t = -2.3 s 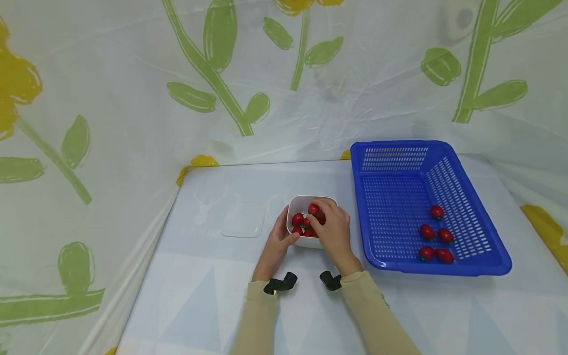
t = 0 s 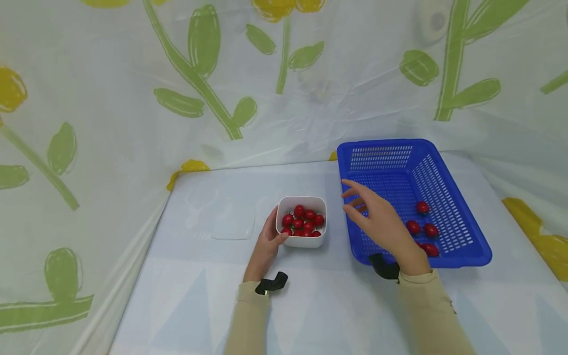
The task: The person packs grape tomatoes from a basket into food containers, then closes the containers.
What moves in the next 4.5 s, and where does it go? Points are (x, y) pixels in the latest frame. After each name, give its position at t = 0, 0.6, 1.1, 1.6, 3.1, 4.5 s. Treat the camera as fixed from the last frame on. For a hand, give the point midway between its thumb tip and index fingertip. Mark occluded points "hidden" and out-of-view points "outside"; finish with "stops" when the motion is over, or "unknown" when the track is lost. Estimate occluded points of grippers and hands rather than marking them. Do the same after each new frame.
red grape tomato: (422, 208) (422, 208) (422, 208) (422, 208) (410, 209) (401, 200)
right hand: (343, 197) (393, 191) (416, 190) (416, 200) (406, 212) (398, 201)

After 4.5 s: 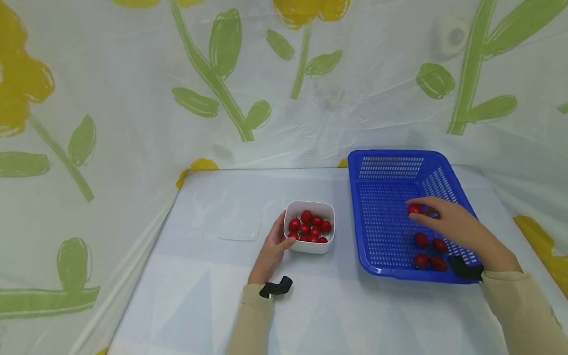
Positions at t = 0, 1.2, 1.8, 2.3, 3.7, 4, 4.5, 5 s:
red grape tomato: (414, 210) (369, 219) (335, 220) (325, 222) (319, 227) (321, 228) (323, 230) (325, 232)
right hand: (410, 211) (365, 220) (329, 222) (321, 223) (313, 228) (311, 223) (313, 217) (323, 218)

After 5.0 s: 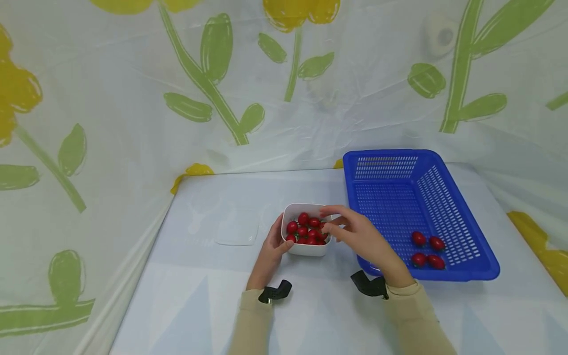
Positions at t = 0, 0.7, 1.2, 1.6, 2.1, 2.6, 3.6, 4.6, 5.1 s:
red grape tomato: (418, 239) (418, 239) (418, 239) (418, 239) (418, 239) (418, 239) (416, 236) (405, 219) (398, 215)
right hand: (320, 220) (355, 220) (382, 226) (393, 223) (410, 226) (411, 229) (413, 241) (401, 222) (392, 215)

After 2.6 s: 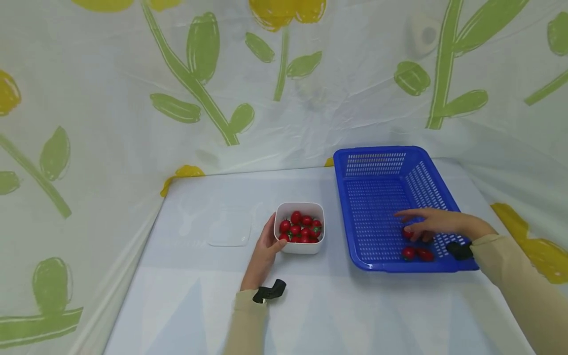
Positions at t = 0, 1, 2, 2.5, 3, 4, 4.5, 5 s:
red grape tomato: (408, 233) (406, 231) (394, 214) (387, 210) (370, 208) (323, 214) (307, 218) (296, 221)
right hand: (401, 224) (403, 236) (391, 217) (382, 211) (363, 209) (317, 215) (302, 218) (292, 221)

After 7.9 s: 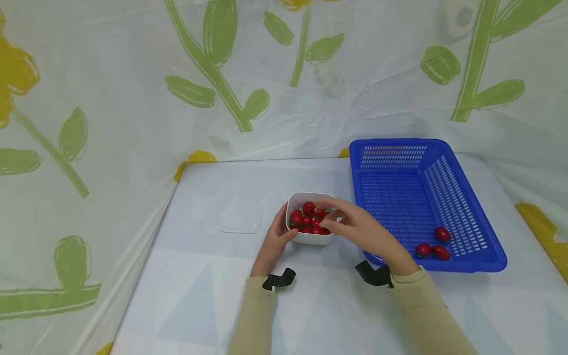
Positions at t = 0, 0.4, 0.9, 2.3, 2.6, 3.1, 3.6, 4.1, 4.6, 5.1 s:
red grape tomato: (423, 250) (423, 250) (423, 250) (416, 239) (412, 234) (408, 224) (399, 211) (400, 201) (397, 197) (381, 198)
right hand: (317, 215) (355, 218) (391, 228) (410, 243) (406, 239) (403, 228) (395, 212) (395, 202) (391, 197) (377, 199)

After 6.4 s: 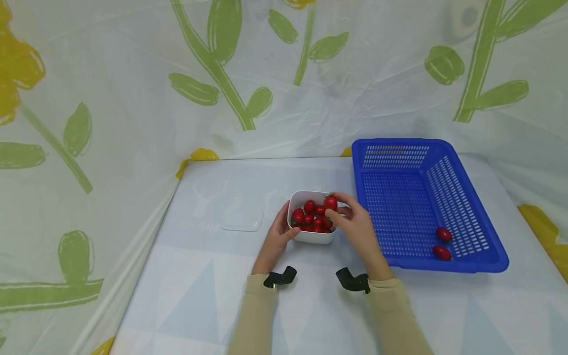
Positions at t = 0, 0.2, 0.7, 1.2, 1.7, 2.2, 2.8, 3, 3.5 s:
red grape tomato: (330, 203) (322, 203) (313, 206) (309, 208) (300, 206) stops
right hand: (327, 202) (319, 202) (310, 206) (306, 209) (307, 208) (305, 209) (306, 211) (307, 214) (329, 216)

